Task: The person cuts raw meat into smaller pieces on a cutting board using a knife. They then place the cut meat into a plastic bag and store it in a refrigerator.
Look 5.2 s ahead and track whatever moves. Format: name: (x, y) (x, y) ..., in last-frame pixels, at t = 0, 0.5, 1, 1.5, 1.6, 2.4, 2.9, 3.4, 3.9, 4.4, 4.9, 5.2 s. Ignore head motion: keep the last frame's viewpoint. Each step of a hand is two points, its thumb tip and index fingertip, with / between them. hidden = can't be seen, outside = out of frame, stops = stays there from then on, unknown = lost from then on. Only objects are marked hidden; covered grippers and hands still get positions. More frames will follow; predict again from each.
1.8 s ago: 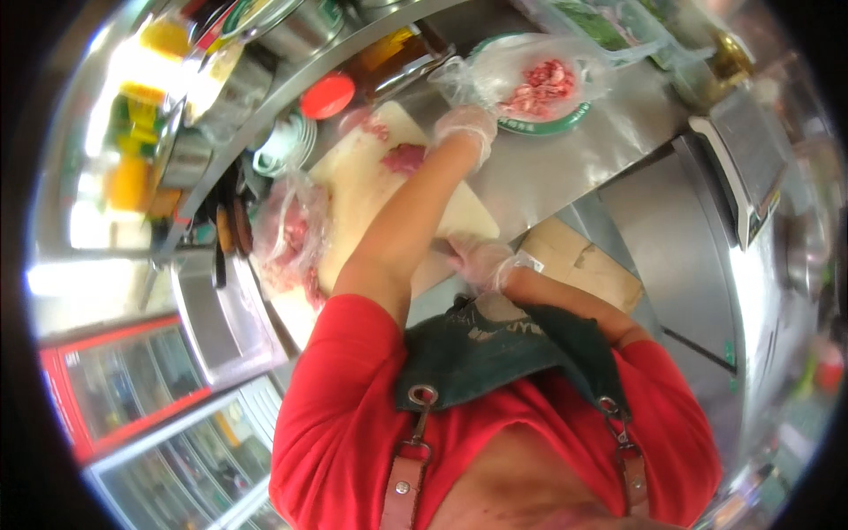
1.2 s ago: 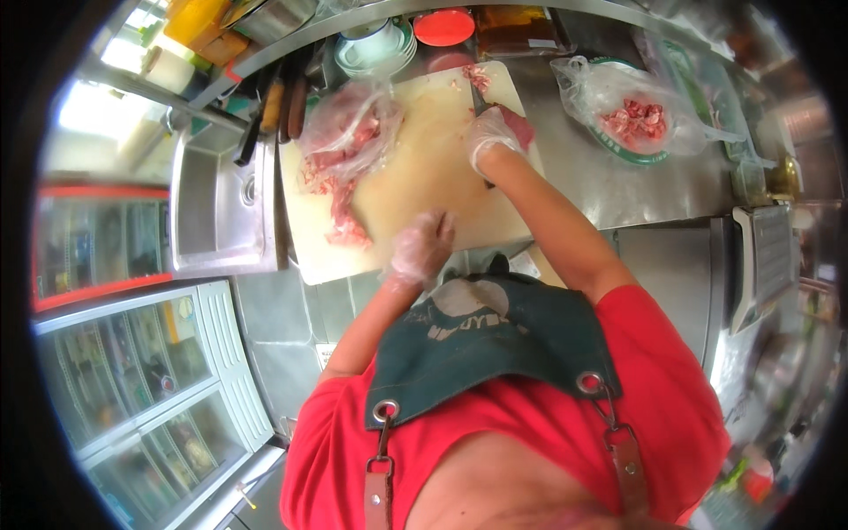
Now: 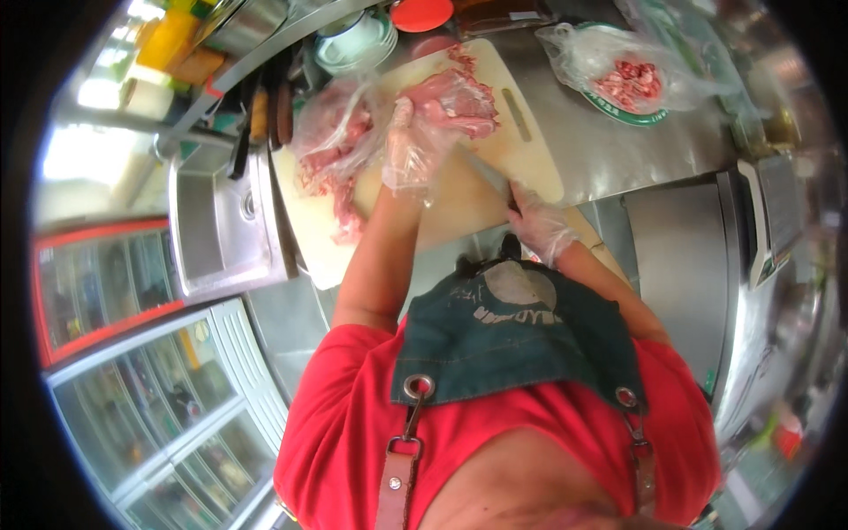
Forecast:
pointed kitchen knife with dark handle: (496, 180) (498, 181) (499, 183) (497, 181) (497, 182) (512, 177) (508, 225) (497, 226) (481, 196) (491, 186) (502, 193) (498, 207)
large chunk of raw red meat: (450, 105) (410, 147) (417, 139) (412, 143) (415, 143) (436, 168) (440, 169) (438, 168) stops
left hand: (414, 97)/(434, 89) (405, 163)/(415, 126) (397, 191)/(393, 153) (396, 175)/(394, 137) (397, 177)/(396, 136) (461, 192)/(451, 181) (446, 189)/(448, 190) (448, 197)/(444, 194) (455, 197)/(451, 198) (452, 193)/(447, 195) (462, 189)/(440, 167) (454, 181)/(448, 177)
right hand: (509, 213)/(515, 181) (511, 210)/(514, 174) (509, 211)/(511, 177) (511, 213)/(512, 175) (511, 212)/(512, 176) (524, 214)/(532, 182) (523, 259)/(528, 224) (513, 263)/(517, 224) (496, 229)/(502, 200) (503, 217)/(510, 185) (520, 233)/(528, 199) (511, 243)/(517, 206)

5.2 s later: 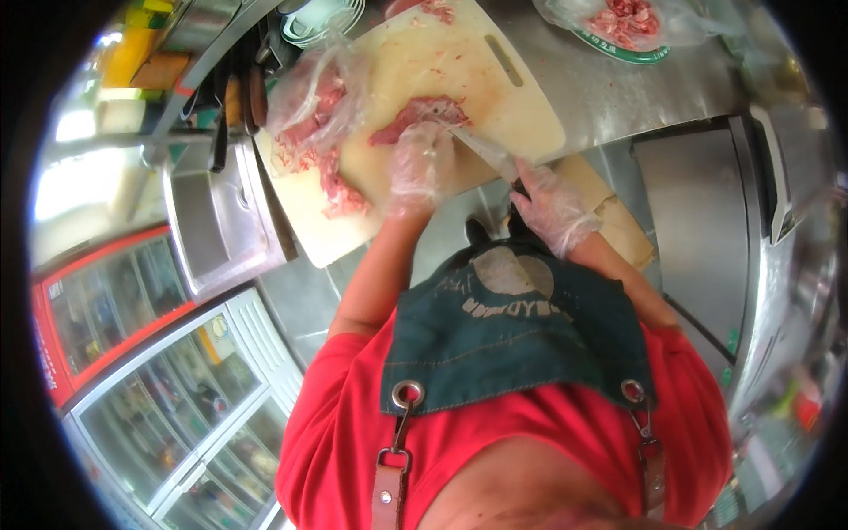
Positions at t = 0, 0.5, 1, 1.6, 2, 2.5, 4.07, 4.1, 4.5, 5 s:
pointed kitchen knife with dark handle: (497, 158) (502, 150) (515, 140) (545, 101) (493, 189) (476, 182) (471, 183) (478, 187) (467, 187) (477, 197)
left hand: (446, 133)/(439, 131) (431, 157)/(427, 151) (450, 153)/(447, 148) (441, 151)/(443, 150) (434, 180)/(441, 164) (429, 179)/(432, 168) (430, 179)/(431, 176) (427, 180)/(427, 176) (428, 195)/(424, 184) (408, 202)/(416, 187)
right hand: (515, 196)/(518, 156) (529, 189)/(530, 154) (542, 174)/(540, 146) (564, 145)/(570, 109) (512, 201)/(512, 215) (494, 198)/(499, 211) (494, 204)/(496, 215) (499, 207)/(501, 219) (486, 205)/(485, 215) (501, 216)/(499, 225)

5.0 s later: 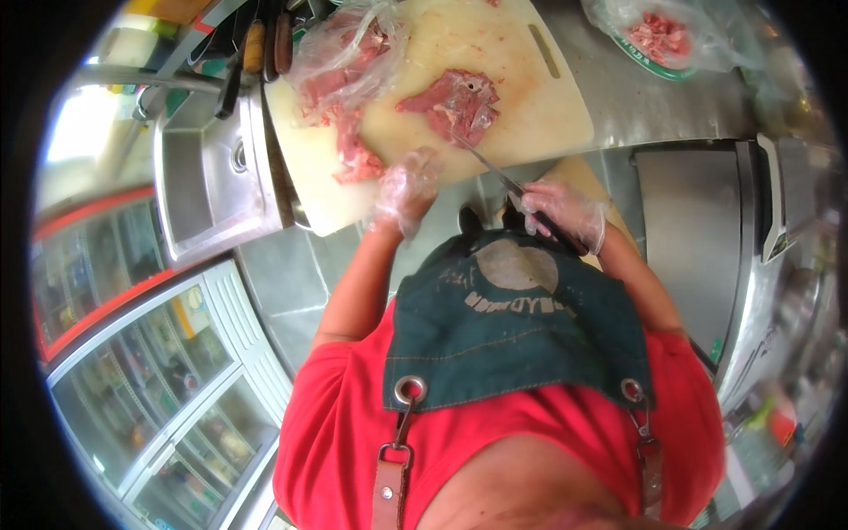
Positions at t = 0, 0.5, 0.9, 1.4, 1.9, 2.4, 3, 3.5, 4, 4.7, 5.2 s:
pointed kitchen knife with dark handle: (504, 179) (484, 171) (526, 167) (640, 140) (688, 124) (684, 84) (687, 95) (640, 120) (540, 117) stops
clear plastic bag of small meat scraps: (659, 32) (659, 32) (659, 32) (659, 32) (643, 27) (636, 26) (655, 30) stops
small fatty meat trimming: hidden hidden (447, 144) (595, 47) hidden hidden hidden hidden hidden hidden hidden
left hand: (428, 175)/(436, 162) (433, 180)/(443, 169) (453, 164)/(458, 149) (582, 77)/(595, 47) (633, 54)/(623, 29) (623, 52)/(618, 49) (603, 40)/(594, 33) (462, 106)/(455, 100) (434, 110)/(427, 112) (426, 94)/(414, 96) (459, 95)/(454, 98)
right hand: (526, 201)/(522, 210) (503, 191)/(505, 204) (548, 197)/(549, 211) (651, 169)/(645, 179) (693, 140)/(687, 135) (690, 96)/(683, 108) (696, 104)/(689, 116) (650, 120)/(640, 124) (569, 144)/(563, 119) (556, 140)/(556, 113) (564, 150)/(562, 120)

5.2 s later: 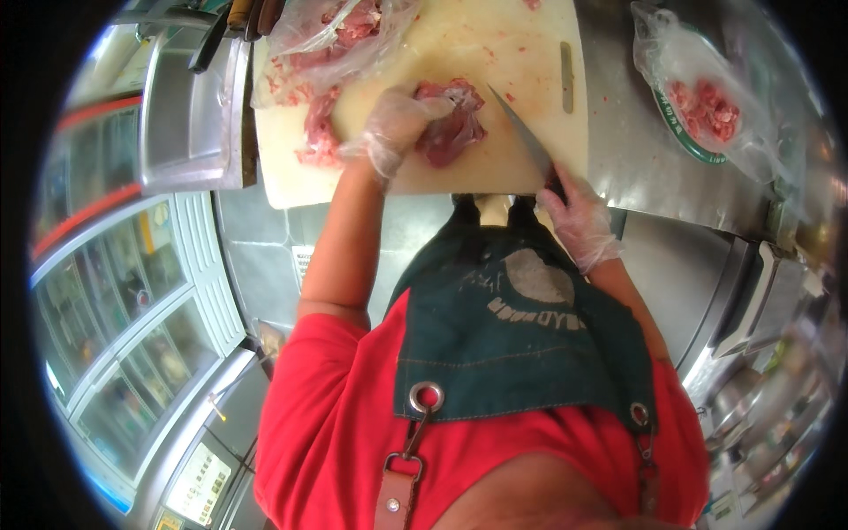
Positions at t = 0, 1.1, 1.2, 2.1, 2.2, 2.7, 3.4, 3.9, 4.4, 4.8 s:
pointed kitchen knife with dark handle: (534, 147) (525, 148) (515, 150) (522, 150) (519, 148) (510, 148) (512, 148) (507, 141) (496, 130) (472, 107)
large chunk of raw red meat: (449, 119) (460, 121) (460, 121) (462, 122) (464, 123) (467, 124) (470, 121) (469, 121) (470, 122) (464, 128)
left hand: (448, 104)/(444, 102) (438, 101)/(450, 85) (440, 102)/(454, 85) (446, 104)/(455, 91) (446, 106)/(454, 95) (452, 109)/(455, 99) (456, 121)/(469, 111) (455, 126)/(467, 121) (455, 114)/(471, 124) (447, 122)/(457, 122)
right hand: (545, 194)/(557, 160) (546, 203)/(556, 159) (542, 202)/(549, 160) (553, 205)/(557, 159) (549, 201)/(554, 158) (533, 204)/(542, 158) (540, 205)/(547, 159) (536, 196)/(540, 151) (521, 175)/(525, 132) (499, 149)/(502, 124)

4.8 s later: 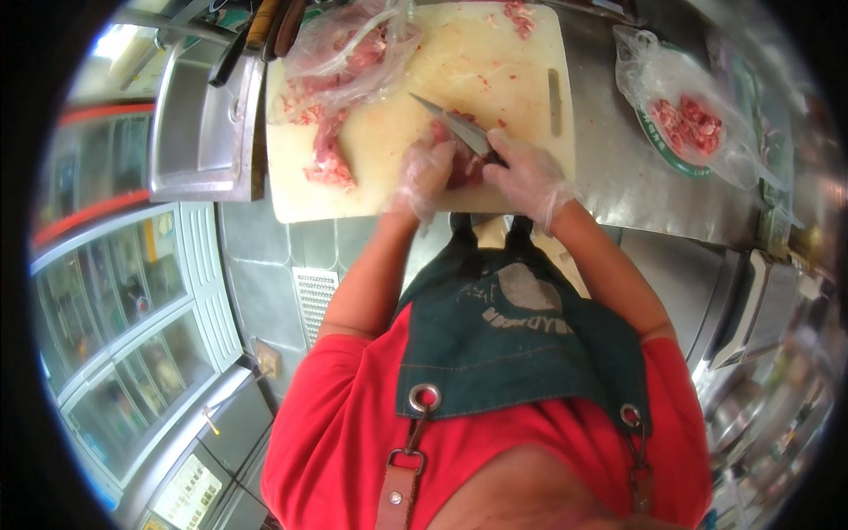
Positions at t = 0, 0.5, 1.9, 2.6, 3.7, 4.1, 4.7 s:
pointed kitchen knife with dark handle: (466, 131) (503, 136) (486, 161) (472, 155) (469, 179) (447, 167) (448, 168)
left hand: (444, 146)/(453, 146) (397, 150)/(385, 143) (414, 127)/(415, 135) (423, 136)/(416, 138) (410, 140)/(415, 147) (410, 147)/(415, 153) (405, 149)/(410, 155)
right hand: (491, 170)/(493, 147) (519, 175)/(520, 162) (523, 199)/(516, 159) (506, 192)/(498, 149) (494, 193)/(495, 209) (464, 186)/(462, 196) (466, 189)/(462, 199)

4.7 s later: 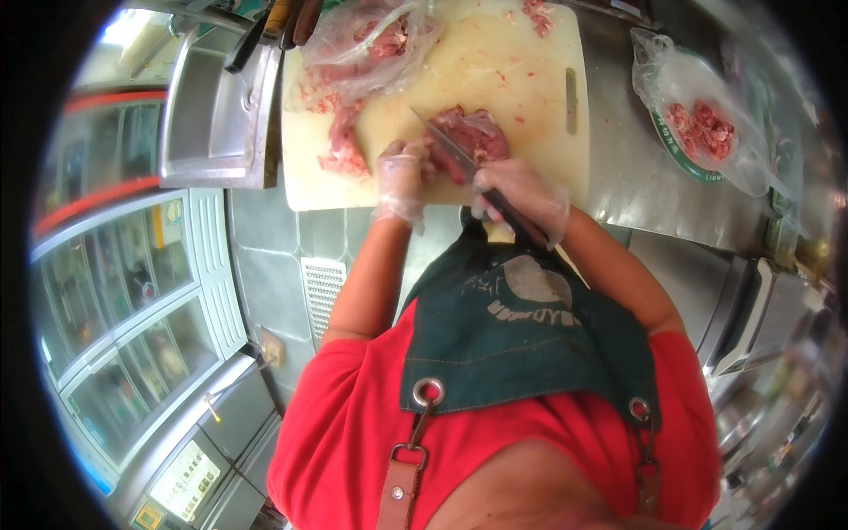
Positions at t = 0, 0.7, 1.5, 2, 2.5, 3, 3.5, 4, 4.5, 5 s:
pointed kitchen knife with dark handle: (465, 162) (470, 179) (595, 192) (642, 221) (653, 193) (652, 191) (671, 205) (644, 189) (623, 148) (622, 141)
large chunk of raw red meat: (468, 142) (465, 144) (443, 125) (443, 125) (443, 125) (447, 128) (451, 130) (455, 133) (464, 135) (475, 130)
clear plastic bag of small meat scraps: (701, 121) (701, 121) (701, 121) (701, 121) (685, 112) (705, 124) stops
left hand: (422, 141)/(426, 147) (423, 150)/(427, 155) (533, 129)/(541, 131) (693, 125)/(690, 134) (649, 110)/(649, 104) (686, 119)/(679, 110) (683, 123)/(676, 106) (517, 167)/(505, 147) (470, 156)/(470, 131) (482, 120)/(472, 113)
right hand: (482, 183)/(477, 192) (488, 197)/(482, 204) (602, 223)/(592, 222) (642, 248)/(633, 234) (661, 225)/(650, 213) (657, 225)/(649, 213) (673, 234)/(663, 222) (652, 222)/(653, 203) (626, 177)/(635, 156) (623, 175)/(636, 154)

